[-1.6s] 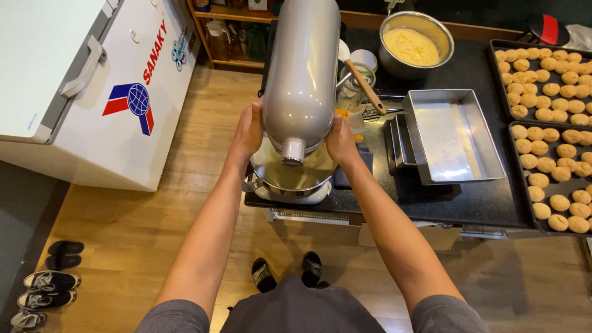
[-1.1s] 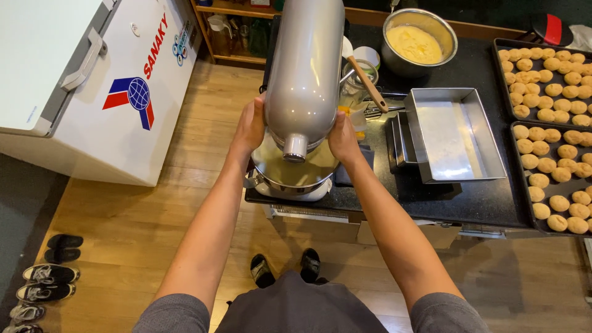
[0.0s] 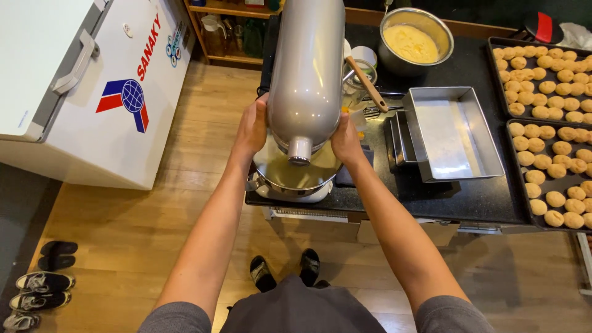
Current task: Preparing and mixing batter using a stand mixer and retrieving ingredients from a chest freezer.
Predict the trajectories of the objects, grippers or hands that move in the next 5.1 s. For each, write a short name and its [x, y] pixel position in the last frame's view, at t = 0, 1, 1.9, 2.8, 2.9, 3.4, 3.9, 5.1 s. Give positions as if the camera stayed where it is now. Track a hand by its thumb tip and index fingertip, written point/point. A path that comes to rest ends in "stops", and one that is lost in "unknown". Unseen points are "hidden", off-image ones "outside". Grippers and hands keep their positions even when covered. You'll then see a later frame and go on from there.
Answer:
left hand: [257, 101]/[281, 94] [248, 96]/[279, 96] [249, 98]/[273, 98] [253, 103]/[273, 99] [252, 103]/[274, 103] stops
right hand: [346, 113]/[323, 125] [345, 112]/[321, 111] [336, 112]/[315, 121] [337, 117]/[316, 103] [337, 117]/[315, 105] [337, 116]/[314, 109] [338, 115]/[314, 111] [339, 115]/[316, 118]

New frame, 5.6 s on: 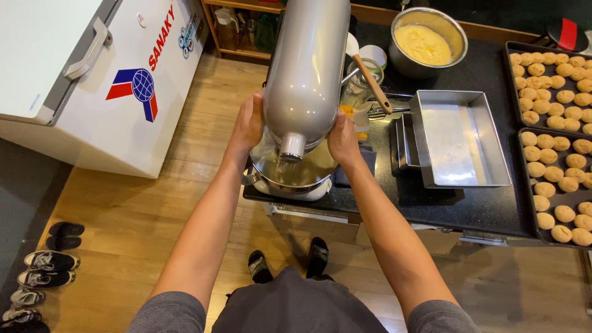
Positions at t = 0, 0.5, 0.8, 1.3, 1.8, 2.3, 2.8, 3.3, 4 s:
left hand: [255, 94]/[279, 91] [255, 93]/[279, 88] [255, 95]/[275, 82] [261, 124]/[267, 75] [308, 176]/[262, 69] [303, 164]/[262, 69] [308, 169]/[263, 74] [310, 168]/[266, 71] [309, 162]/[272, 69]
right hand: [343, 112]/[321, 118] [343, 112]/[319, 112] [343, 112]/[318, 112] [345, 113]/[322, 110] [350, 117]/[326, 99] [345, 116]/[323, 92] [348, 116]/[324, 95] [349, 122]/[329, 95] [349, 121]/[325, 100]

